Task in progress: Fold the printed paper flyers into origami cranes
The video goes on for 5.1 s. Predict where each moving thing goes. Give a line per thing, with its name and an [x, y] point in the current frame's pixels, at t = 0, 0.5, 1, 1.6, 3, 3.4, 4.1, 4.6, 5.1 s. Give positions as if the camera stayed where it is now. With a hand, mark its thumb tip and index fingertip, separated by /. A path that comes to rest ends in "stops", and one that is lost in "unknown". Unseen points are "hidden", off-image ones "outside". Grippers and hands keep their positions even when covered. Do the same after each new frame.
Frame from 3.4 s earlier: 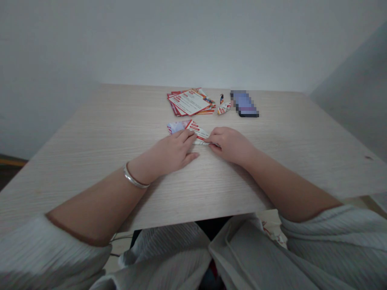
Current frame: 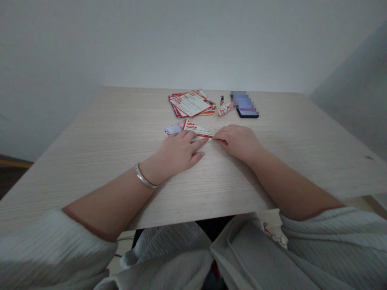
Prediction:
colorful square printed paper flyer: [189, 132] [190, 131] [191, 131] [194, 130] [192, 131] [193, 133] [193, 134] [201, 141] [198, 137]
left hand: [203, 152]/[205, 139] [203, 151]/[205, 139] [203, 150]/[205, 138] [202, 151]/[207, 139] [185, 137]/[180, 131] [192, 144]/[195, 132] [195, 141]/[189, 145] [198, 142]/[191, 146] [193, 137]/[187, 143]
right hand: [219, 138]/[214, 140] [223, 139]/[220, 141] [228, 136]/[226, 139] [217, 143]/[211, 143] [218, 142]/[213, 142] [217, 141]/[214, 142] [212, 139]/[209, 139] [208, 143]/[206, 143] [216, 140]/[213, 140]

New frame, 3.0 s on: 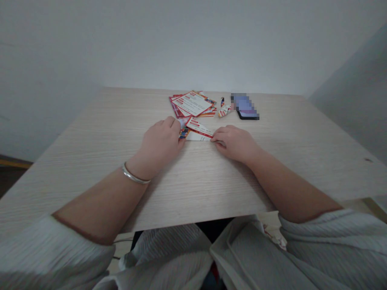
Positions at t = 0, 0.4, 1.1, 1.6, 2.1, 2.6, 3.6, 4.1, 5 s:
colorful square printed paper flyer: [190, 131] [191, 133] [191, 134] [199, 142] [196, 138] [192, 131] [186, 136] [194, 137] [191, 132]
left hand: [183, 138]/[178, 132] [190, 145]/[194, 132] [193, 141]/[188, 146] [196, 143]/[189, 147] [191, 138]/[185, 144] [183, 133]/[180, 137] [196, 141]/[195, 144] [188, 138]/[187, 141] [172, 134]/[172, 135]
right hand: [216, 142]/[211, 143] [216, 141]/[212, 143] [210, 140]/[207, 140] [206, 143]/[204, 143] [214, 141]/[211, 141] [224, 137]/[221, 135] [201, 142]/[201, 144] [213, 141]/[209, 141] [222, 140]/[219, 141]

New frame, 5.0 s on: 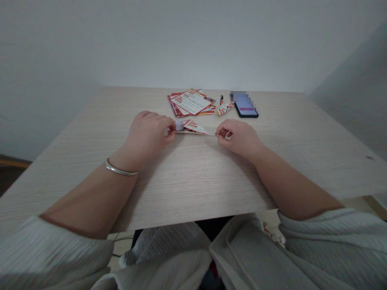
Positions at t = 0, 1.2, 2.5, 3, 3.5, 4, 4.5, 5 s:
colorful square printed paper flyer: [189, 129] [195, 133] [193, 142] [194, 147] [194, 148] [196, 149] [196, 148] [197, 143]
left hand: [170, 131]/[170, 132] [190, 136]/[187, 139] [193, 141]/[192, 143] [196, 148]/[197, 148] [193, 148]/[198, 142] [192, 152]/[192, 146] [193, 150]/[193, 143] [187, 141]/[184, 139]
right hand: [221, 138]/[218, 138] [212, 135]/[209, 136] [217, 133]/[214, 135] [212, 135]/[208, 135] [208, 139]/[204, 133] [205, 145]/[202, 133] [198, 157]/[194, 138] [213, 139]/[204, 132]

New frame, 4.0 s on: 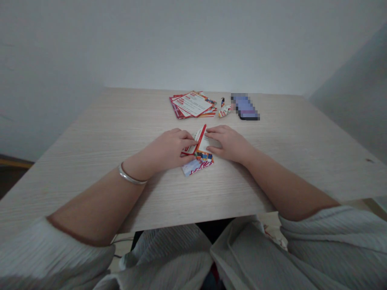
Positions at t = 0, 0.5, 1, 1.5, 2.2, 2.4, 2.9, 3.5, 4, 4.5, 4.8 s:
colorful square printed paper flyer: [198, 151] [197, 150] [199, 145] [200, 143] [200, 144] [200, 145] [201, 144] [199, 139] [201, 132] [202, 135] [203, 136]
left hand: [194, 155]/[194, 148] [195, 153]/[195, 145] [189, 143]/[186, 142] [187, 139]/[187, 137] [186, 146]/[189, 141] [186, 156]/[190, 137] [188, 152]/[190, 146] [192, 146]/[192, 145] [186, 136]/[189, 122] [196, 153]/[204, 139] [191, 150]/[189, 133]
right hand: [207, 148]/[203, 135] [200, 160]/[195, 141] [214, 141]/[206, 135] [218, 140]/[207, 134] [220, 143]/[207, 136] [221, 145]/[207, 138] [222, 152]/[204, 140] [212, 151]/[202, 142] [215, 134]/[214, 136] [210, 139]/[208, 123] [222, 137]/[212, 127]

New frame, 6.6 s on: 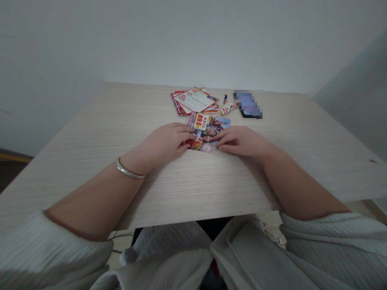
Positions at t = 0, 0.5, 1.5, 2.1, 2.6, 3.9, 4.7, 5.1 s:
colorful square printed paper flyer: [207, 133] [209, 132] [213, 132] [215, 133] stops
left hand: [191, 143]/[195, 140] [198, 146]/[201, 147] [198, 150]/[205, 143] [200, 154]/[207, 144] [200, 156]/[207, 144] [199, 161]/[205, 145] [201, 158]/[205, 144] [198, 154]/[198, 147]
right hand: [218, 148]/[212, 150] [221, 132]/[224, 140] [217, 135]/[220, 137] [220, 136]/[223, 138] [221, 137]/[223, 139] [215, 140]/[219, 139] stops

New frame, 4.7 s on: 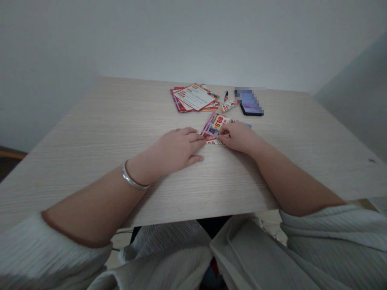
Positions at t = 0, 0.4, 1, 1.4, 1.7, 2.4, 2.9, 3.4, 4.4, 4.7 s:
left hand: [203, 158]/[207, 143] [200, 153]/[199, 145] [197, 144]/[194, 144] [206, 155]/[207, 143] [208, 156]/[208, 143] [203, 150]/[200, 143] [205, 152]/[203, 143] [205, 151]/[202, 145] [194, 142]/[194, 141] [200, 146]/[202, 140]
right hand: [218, 136]/[220, 136] [217, 136]/[220, 136] [217, 137]/[220, 137] [217, 136]/[217, 136] [226, 135]/[224, 135] [225, 132]/[225, 132] [223, 131]/[219, 132] [213, 141]/[209, 143] [214, 139]/[212, 143] [212, 138]/[205, 139]

